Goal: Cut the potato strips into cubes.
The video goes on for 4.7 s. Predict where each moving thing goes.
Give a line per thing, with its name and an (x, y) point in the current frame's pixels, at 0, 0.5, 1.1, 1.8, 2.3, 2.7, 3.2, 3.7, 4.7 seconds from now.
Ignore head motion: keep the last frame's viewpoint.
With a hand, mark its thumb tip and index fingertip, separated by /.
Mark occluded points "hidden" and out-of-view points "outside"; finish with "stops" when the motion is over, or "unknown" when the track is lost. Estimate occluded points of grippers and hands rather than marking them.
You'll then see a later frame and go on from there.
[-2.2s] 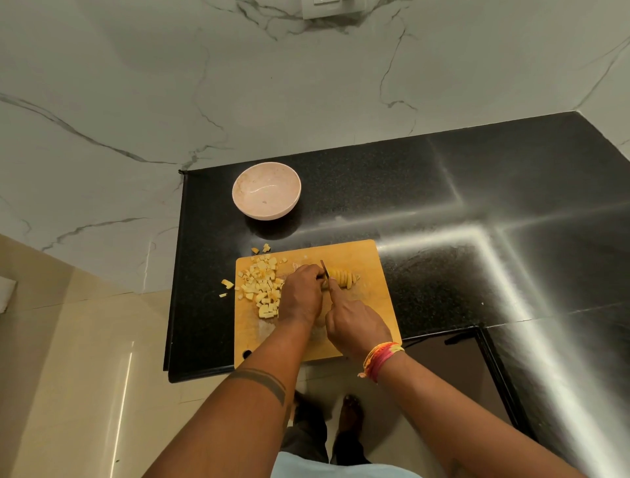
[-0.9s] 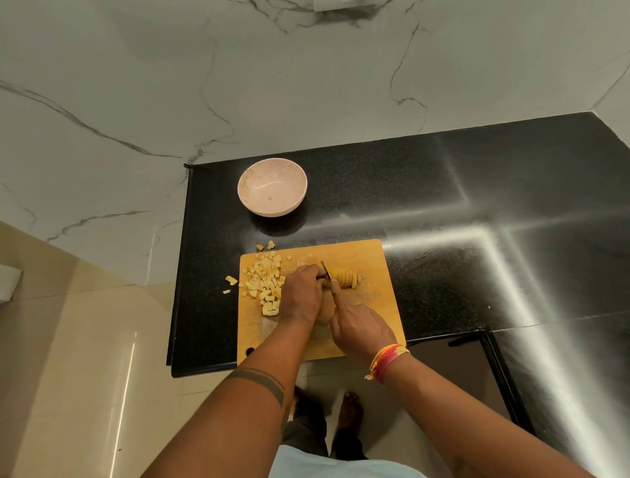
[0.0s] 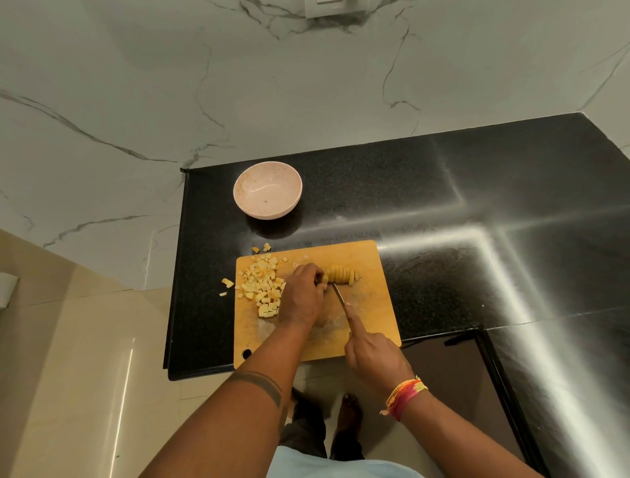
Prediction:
small knife with yellow handle: (342, 300) (341, 303) (339, 297) (342, 309) (336, 299) (330, 296) (331, 298) (348, 319) (352, 308)
stack of potato slices: (321, 282) (326, 295) (328, 297) (327, 294) (327, 294) (327, 294) (329, 292) (336, 295) (335, 297)
left hand: (324, 283)/(323, 275) (328, 295)/(329, 279) (329, 296)/(326, 282) (327, 297)/(326, 287) (322, 297)/(320, 283) (322, 296)/(319, 284) (328, 296)/(320, 287) (331, 295)/(327, 289) (336, 300)/(334, 286)
right hand: (354, 338)/(353, 297) (352, 339)/(352, 300) (351, 334)/(348, 294) (355, 355)/(352, 310) (348, 338)/(345, 296) (341, 336)/(337, 296) (347, 348)/(339, 300) (365, 370)/(358, 318) (364, 350)/(363, 306)

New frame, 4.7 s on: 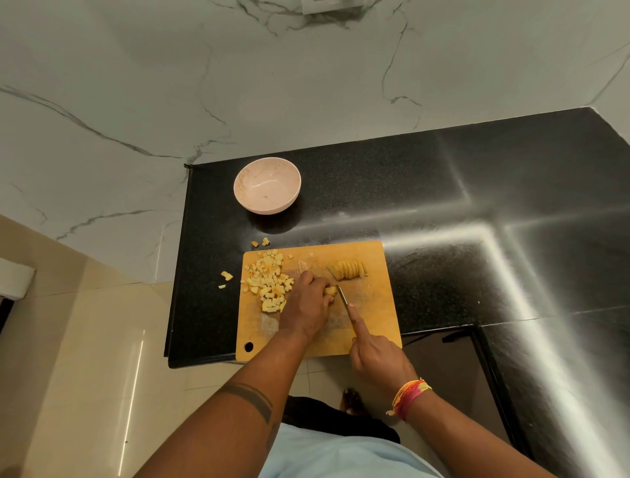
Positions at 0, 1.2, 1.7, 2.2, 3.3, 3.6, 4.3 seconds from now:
small knife with yellow handle: (345, 302) (340, 302) (330, 294) (333, 298) (343, 305) (332, 297) (340, 287)
left hand: (331, 294)/(329, 281) (325, 292)/(325, 282) (321, 293)/(323, 289) (319, 293)/(321, 286) (315, 288)/(319, 284) (321, 294)/(320, 280) (318, 274)/(319, 263)
right hand: (356, 343)/(356, 299) (348, 350)/(350, 305) (338, 336)/(338, 295) (342, 341)/(342, 297) (355, 351)/(354, 305) (336, 336)/(337, 295) (351, 329)/(351, 287)

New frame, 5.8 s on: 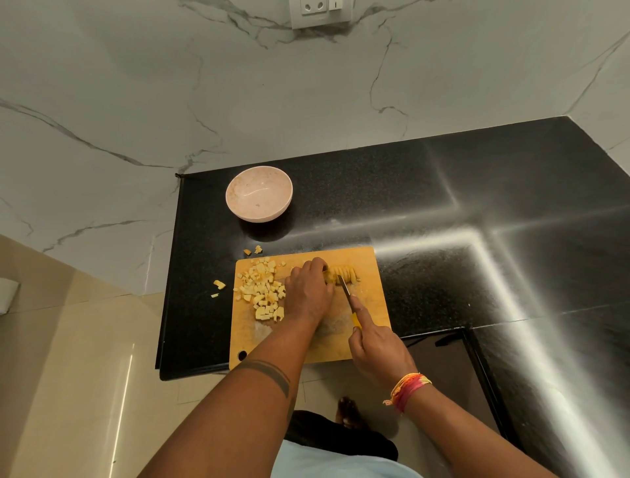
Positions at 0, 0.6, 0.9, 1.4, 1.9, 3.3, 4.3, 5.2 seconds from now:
small knife with yellow handle: (348, 295) (348, 294) (345, 302) (343, 312) (335, 305) (341, 322) (329, 306) (353, 314)
stack of potato slices: (332, 276) (333, 275) (323, 279) (329, 301) stops
left hand: (331, 281)/(325, 267) (328, 282)/(328, 267) (323, 284)/(323, 270) (329, 308)/(329, 289) (325, 300)/(326, 289) (325, 303)/(325, 289) (323, 303)/(326, 298) (340, 304)/(328, 287)
right hand: (356, 329)/(356, 291) (356, 332)/(356, 292) (352, 340)/(352, 300) (349, 348)/(351, 307) (339, 346)/(342, 303) (350, 371)/(352, 322) (335, 351)/(340, 306) (359, 357)/(362, 312)

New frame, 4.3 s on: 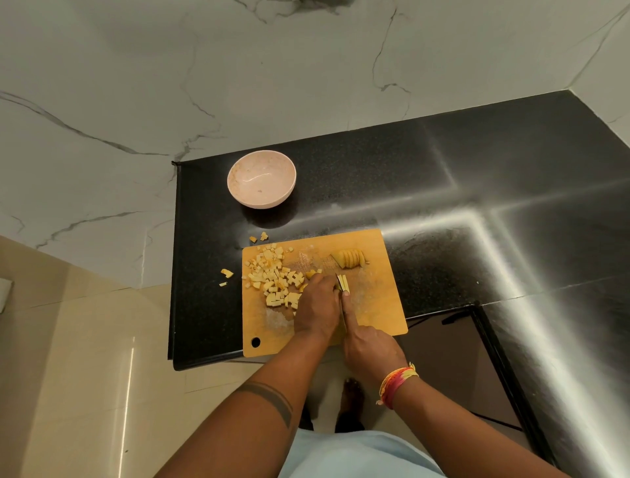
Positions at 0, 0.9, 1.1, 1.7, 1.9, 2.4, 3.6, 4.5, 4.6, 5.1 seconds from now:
small knife with yellow handle: (342, 290) (366, 296) (366, 292) (365, 294) (362, 296) (352, 287) (348, 290) (344, 293) (343, 294) (346, 302)
left hand: (335, 287)/(337, 282) (352, 287)/(339, 271) (347, 288)/(346, 273) (346, 288)/(345, 275) (343, 287)/(344, 273) (344, 284)/(345, 275) (339, 286)/(338, 273) (333, 290)/(336, 274) (334, 289)/(335, 276) (336, 286)/(334, 280)
right hand: (350, 333)/(353, 289) (375, 338)/(375, 294) (375, 334)/(376, 291) (369, 336)/(372, 293) (368, 335)/(370, 292) (361, 326)/(360, 284) (357, 330)/(355, 289) (355, 336)/(352, 293) (354, 334)/(351, 292) (356, 344)/(354, 300)

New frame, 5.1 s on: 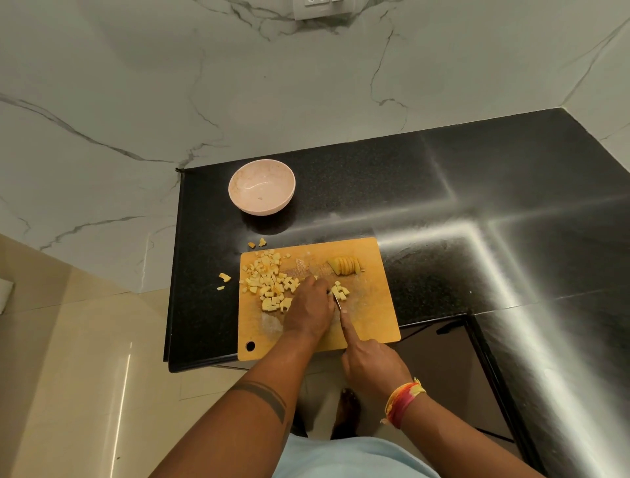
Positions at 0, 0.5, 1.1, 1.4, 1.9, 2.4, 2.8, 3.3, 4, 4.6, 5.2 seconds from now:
small knife with yellow handle: (340, 307) (352, 303) (336, 294) (329, 292) (348, 275) (358, 274) (352, 282) (360, 276) (347, 293) (343, 291) (352, 302)
stack of potato slices: (339, 292) (339, 292) (313, 288) (313, 293) hidden hidden hidden hidden hidden hidden hidden
stack of potato slices: hidden hidden hidden hidden (338, 268) (341, 266) (329, 268) (334, 271) (338, 287) stops
left hand: (331, 292)/(330, 286) (315, 288)/(317, 281) (306, 281)/(309, 277) (309, 283)/(313, 282) (339, 262)/(334, 242) (330, 264)/(337, 252) (321, 267)/(324, 259) (337, 271)/(328, 253) (339, 295)/(334, 274) stops
right hand: (348, 350)/(348, 305) (352, 346)/(357, 302) (333, 338)/(339, 294) (328, 334)/(337, 294) (353, 305)/(357, 270) (367, 305)/(363, 268) (354, 316)/(356, 280) (368, 307)/(365, 269) (357, 331)/(355, 290) (350, 329)/(350, 290) (362, 343)/(361, 299)

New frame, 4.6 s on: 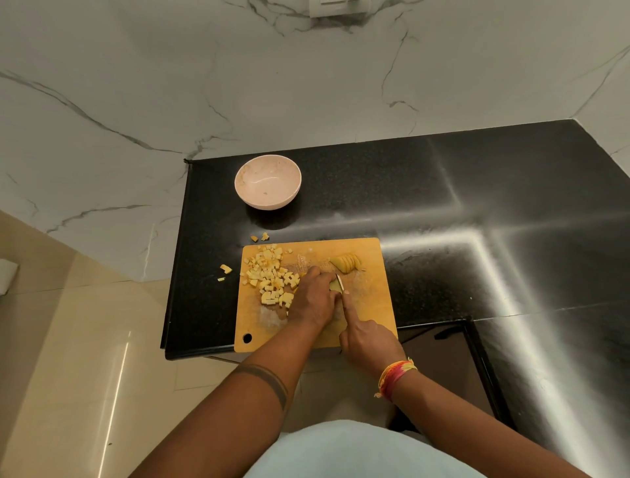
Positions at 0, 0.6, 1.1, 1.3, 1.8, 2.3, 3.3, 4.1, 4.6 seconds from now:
small knife with yellow handle: (343, 289) (351, 299) (339, 287) (343, 301) (339, 290) (338, 292) (364, 293) (356, 292) (346, 285)
left hand: (334, 288)/(333, 273) (335, 291)/(333, 275) (328, 287)/(331, 278) (330, 288)/(330, 277) (326, 287)/(328, 277) (323, 283)/(328, 283) (345, 285)/(348, 272) (339, 289)/(341, 273) (338, 286)/(340, 277)
right hand: (347, 327)/(350, 288) (358, 342)/(360, 297) (343, 324)/(344, 286) (350, 345)/(351, 302) (346, 330)/(347, 288) (345, 329)/(343, 289) (370, 329)/(370, 289) (363, 331)/(364, 289) (352, 321)/(353, 282)

